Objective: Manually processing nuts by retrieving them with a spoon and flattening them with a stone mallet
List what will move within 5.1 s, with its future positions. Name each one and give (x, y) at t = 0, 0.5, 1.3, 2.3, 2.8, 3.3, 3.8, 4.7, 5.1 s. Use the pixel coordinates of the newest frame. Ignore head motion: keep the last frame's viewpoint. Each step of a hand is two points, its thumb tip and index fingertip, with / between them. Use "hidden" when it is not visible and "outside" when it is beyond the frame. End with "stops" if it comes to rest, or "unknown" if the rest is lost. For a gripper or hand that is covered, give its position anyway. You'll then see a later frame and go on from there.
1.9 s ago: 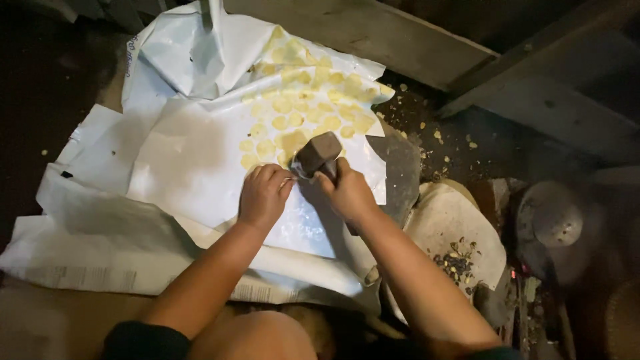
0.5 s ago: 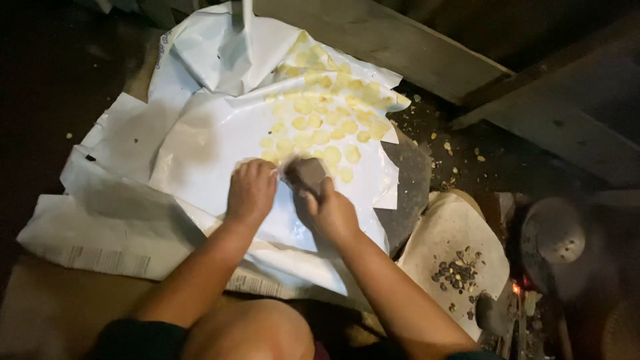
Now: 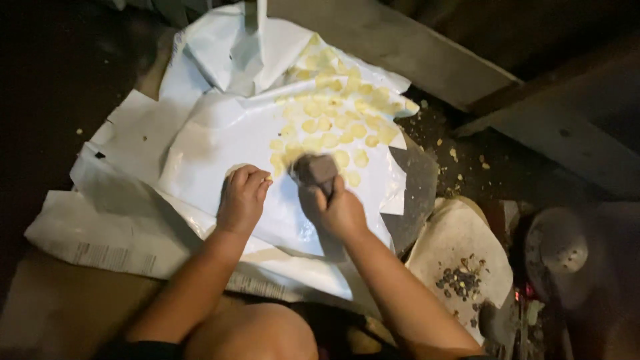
stone mallet with dark handle: (317, 172) (321, 152) (380, 231) (396, 165) (432, 133) (414, 158) (399, 175) (408, 170) (458, 160)
left hand: (272, 180)/(269, 175) (283, 178)/(273, 172) (332, 185)/(335, 183) (336, 150)/(348, 139) (320, 224)/(324, 209) (361, 197)/(368, 192) (318, 167)/(321, 159) (314, 182)/(308, 178) (353, 174)/(356, 170)
right hand: (317, 193)/(333, 188) (318, 181)/(321, 186) (363, 246)/(378, 252) (371, 186)/(386, 189) (400, 155)/(415, 160) (387, 178)/(401, 182) (373, 194)/(390, 198) (383, 187)/(398, 189) (407, 182)/(413, 192)

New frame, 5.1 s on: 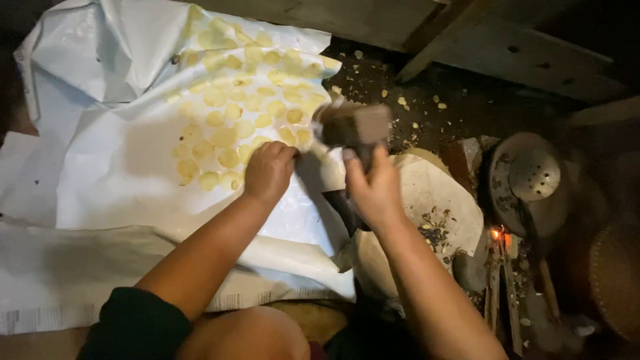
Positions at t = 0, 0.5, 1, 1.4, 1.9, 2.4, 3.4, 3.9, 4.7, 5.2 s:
stone mallet with dark handle: (354, 127) (313, 154) (317, 157) (358, 169) (357, 152) (334, 167) (371, 223) stops
small rounded grey stone: (467, 269) (467, 269) (467, 269) (467, 269) (467, 269) (467, 269) (473, 286) (482, 288) (495, 292) (495, 292)
handful of roasted nuts: hidden hidden hidden hidden hidden (430, 250) (430, 250) (424, 249) (398, 246) (405, 252)
left hand: (294, 157)/(296, 152) (245, 201)/(236, 191) (279, 198)/(283, 192) (305, 181)/(301, 173) (253, 168)/(228, 133) (256, 169)/(233, 137) (355, 209)/(360, 166) (418, 238)/(423, 235) (401, 245)/(398, 242) (403, 253)/(405, 249)
right hand: (339, 156)/(351, 163) (313, 173)/(329, 176) (313, 176)/(330, 176) (351, 202)/(360, 183) (343, 179)/(361, 183) (332, 186)/(345, 187) (476, 273)/(479, 270) (439, 256)/(439, 250) (424, 264)/(423, 259) (427, 269)/(427, 257)

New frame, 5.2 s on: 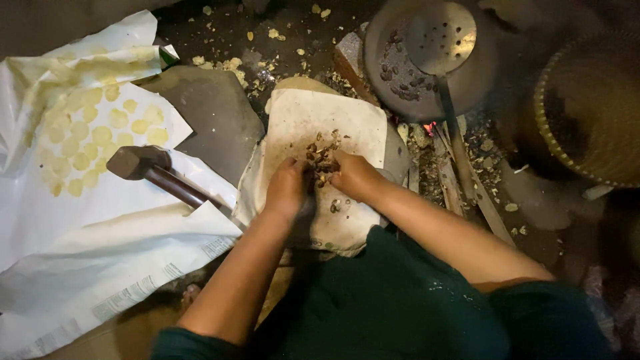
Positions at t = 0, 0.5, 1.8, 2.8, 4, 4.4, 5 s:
stone mallet with dark handle: (141, 166) (141, 166) (141, 166) (100, 139) outside (73, 126) outside
large white plastic sheet: (85, 215) (85, 215) (106, 196) outside stops
left hand: (304, 175)/(308, 170) (294, 164)/(300, 167) (30, 123)/(59, 124) (145, 145)/(140, 142) (149, 148)/(141, 146) (126, 173)/(114, 164) (135, 169)/(125, 164)
right hand: (334, 179)/(335, 168) (328, 161)/(332, 185) (172, 224)/(174, 208) (168, 153)/(189, 140) (66, 115)/(82, 115) (145, 142)/(166, 128) (96, 143)/(125, 127)

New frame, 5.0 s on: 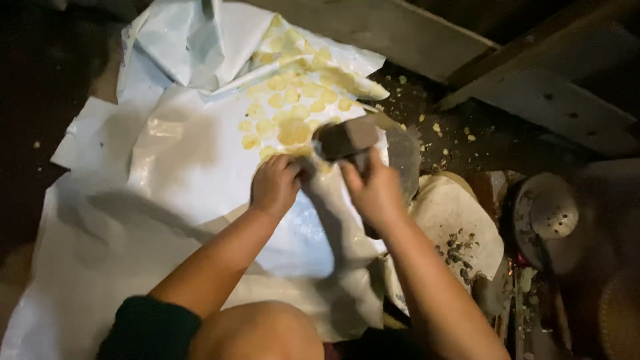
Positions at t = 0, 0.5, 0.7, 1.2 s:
stone mallet with dark handle: (346, 139) (315, 175) (325, 149) (316, 150)
left hand: (301, 179)/(299, 171) (286, 177)/(278, 165) (270, 180)/(270, 175) (273, 180)/(273, 177)
right hand: (340, 166)/(359, 167) (315, 198)/(332, 190) (324, 175)/(343, 169) (316, 174)/(332, 167)

